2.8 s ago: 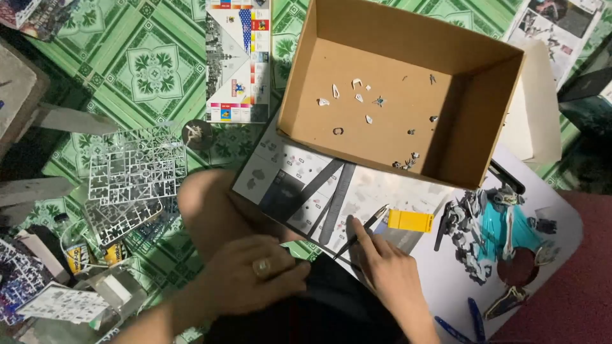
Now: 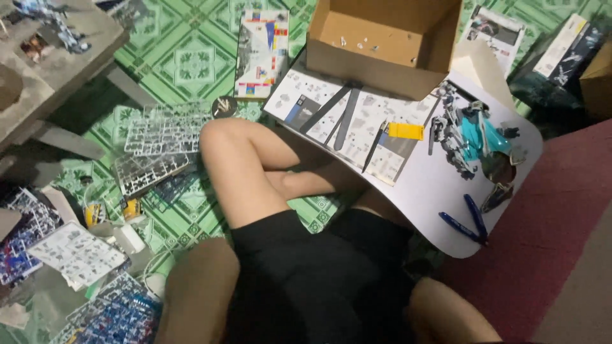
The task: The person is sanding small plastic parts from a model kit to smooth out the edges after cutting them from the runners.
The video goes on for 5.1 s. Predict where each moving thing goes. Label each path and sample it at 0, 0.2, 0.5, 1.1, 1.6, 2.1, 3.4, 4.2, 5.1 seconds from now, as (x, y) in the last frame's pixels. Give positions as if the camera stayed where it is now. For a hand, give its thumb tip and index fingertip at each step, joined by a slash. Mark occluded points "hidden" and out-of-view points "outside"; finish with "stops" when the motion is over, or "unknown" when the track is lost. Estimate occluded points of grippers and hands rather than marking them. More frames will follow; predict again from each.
black hobby knife: (373, 148) (373, 148) (373, 148) (370, 146) (369, 141) (383, 161) (491, 116) (406, 128) (417, 133)
small white plastic part: hidden hidden (317, 171) (301, 195) (303, 188) (335, 147) (416, 84) (335, 99) (352, 108)

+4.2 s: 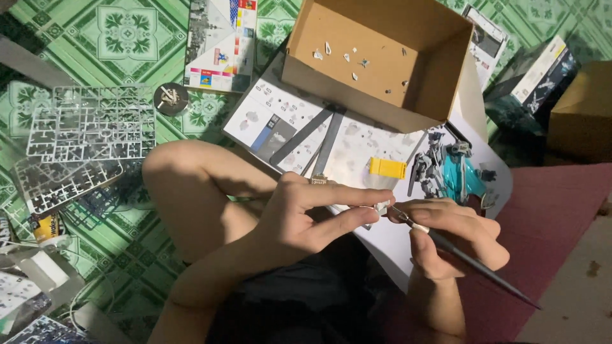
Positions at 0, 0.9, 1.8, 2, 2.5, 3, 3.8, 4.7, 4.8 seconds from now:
black hobby knife: (461, 255) (465, 259) (461, 257) (461, 257) (461, 253) (450, 255) (447, 251) (467, 246) (462, 246)
small white plastic part: (381, 207) (394, 210) (395, 212) (397, 212) (396, 215) (396, 211) (395, 215) (399, 219) (400, 219)
left hand: (370, 221)/(384, 201) (378, 224)/(393, 200) (380, 222)/(396, 202) (380, 224)/(397, 205) (378, 222)/(395, 209) (383, 229)/(395, 203) (383, 234)/(394, 209) (389, 235)/(400, 213) (389, 234)/(401, 214)
right hand: (415, 225)/(426, 214) (408, 226)/(417, 213) (404, 225)/(414, 215) (405, 226)/(414, 217) (420, 228)/(428, 218) (404, 229)/(417, 214) (404, 228)/(416, 216) (422, 220)/(427, 206) (410, 219)/(414, 205)

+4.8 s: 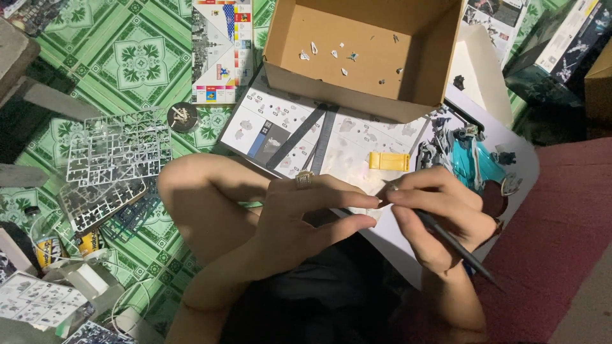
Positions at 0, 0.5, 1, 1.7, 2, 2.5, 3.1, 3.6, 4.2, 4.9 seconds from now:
black hobby knife: (447, 236) (443, 234) (462, 243) (460, 247) (442, 258) (433, 274) stops
small white plastic part: (372, 212) (375, 208) (371, 208) (368, 208) (374, 209) (382, 220) (384, 228) stops
left hand: (364, 228)/(370, 207) (368, 217)/(368, 201) (366, 221)/(366, 200) (357, 211)/(364, 198) (361, 214)/(364, 203) (370, 232)/(374, 221) (370, 246)/(372, 235) (369, 242)/(370, 229) stops
right hand: (394, 212)/(395, 198) (399, 211)/(398, 192) (428, 218)/(416, 199) (413, 226)/(414, 207) (405, 235)/(413, 214) (397, 242)/(404, 228) (396, 248)/(399, 233) (394, 239)/(399, 228) (390, 242)/(396, 229) (393, 244)/(398, 231)

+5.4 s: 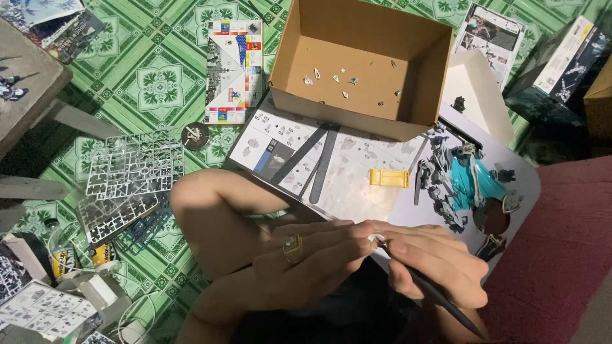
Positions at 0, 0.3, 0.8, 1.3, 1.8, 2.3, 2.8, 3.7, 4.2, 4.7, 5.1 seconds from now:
black hobby knife: (429, 287) (430, 284) (434, 285) (443, 275) (428, 290) (422, 282) (419, 270) (414, 251) (413, 248) (409, 255) (417, 270)
small white plastic part: (376, 239) (376, 239) (376, 242) (374, 243) (381, 257) (369, 246) (360, 229) (357, 227) (359, 227) (355, 233) (343, 235)
left hand: (360, 258)/(364, 244) (359, 258)/(363, 244) (361, 253)/(364, 241) (367, 252)/(370, 243) (370, 272)/(370, 262) (360, 253)/(357, 237) (359, 242)/(354, 224) (360, 243)/(348, 224) (349, 237)/(341, 223) (347, 245)/(340, 226) (344, 250)/(336, 229)
right hand: (389, 260)/(394, 246) (391, 257)/(394, 245) (387, 256)/(391, 246) (403, 243)/(405, 232) (386, 265)/(393, 253) (384, 256)/(388, 241) (389, 334)/outside (377, 234)/(382, 215) (375, 234)/(384, 217) (374, 237)/(380, 222) (387, 252)/(394, 236)

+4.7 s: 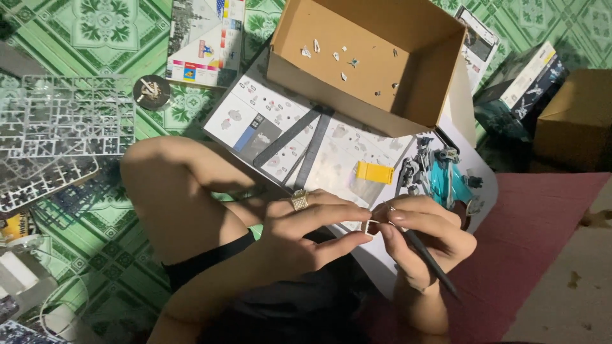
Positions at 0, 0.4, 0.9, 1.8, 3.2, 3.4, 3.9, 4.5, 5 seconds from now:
black hobby knife: (424, 252) (432, 269) (472, 261) (382, 225) (376, 235) (375, 225) (377, 219) stops
small white plastic part: (371, 226) (366, 231) (344, 214) hidden (333, 112) (339, 69) (329, 62) (321, 57) (377, 73)
left hand: (365, 241)/(365, 222) (363, 246)/(363, 226) (344, 235)/(351, 211) (331, 268)/(335, 264) (337, 118)/(337, 107) (348, 78)/(343, 67) (344, 55)/(337, 50) (319, 57)/(324, 55) (354, 55)/(367, 52)
right hand: (384, 229)/(395, 216) (400, 248)/(409, 232) (444, 223)/(441, 207) (354, 199)/(352, 190) (352, 215)/(348, 205) (352, 209)/(348, 199) (356, 205)/(350, 196) (353, 206)/(347, 195) (348, 209)/(349, 193)

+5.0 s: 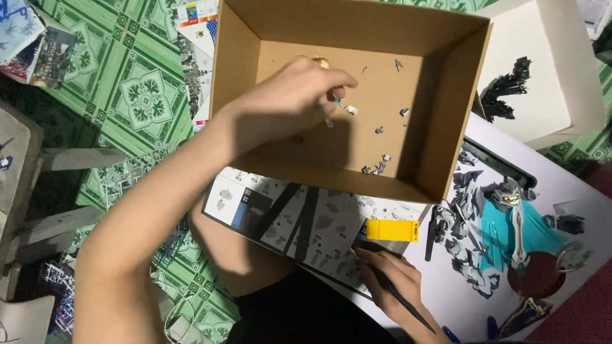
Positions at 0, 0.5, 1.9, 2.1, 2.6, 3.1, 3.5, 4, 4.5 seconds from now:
black hobby knife: (391, 290) (379, 290) (347, 240) stops
small teal and white model assembly: hidden hidden hidden hidden hidden hidden hidden (433, 257) (367, 301)
left hand: (327, 105)/(347, 94) (193, 227)/(188, 222) (229, 245)/(213, 229) (225, 240)/(189, 224) (225, 244)/(196, 229) (237, 244)/(218, 234) (243, 248)/(221, 234) (271, 270)/(263, 253) (361, 310)/(358, 312)
right hand: (359, 269)/(359, 252) (359, 270)/(358, 258) (360, 254)/(353, 226) (358, 253)/(354, 226) (356, 251)/(358, 232) (466, 185)/(475, 173) (474, 161)/(484, 152) (438, 262)/(431, 253) (378, 297)/(365, 288)

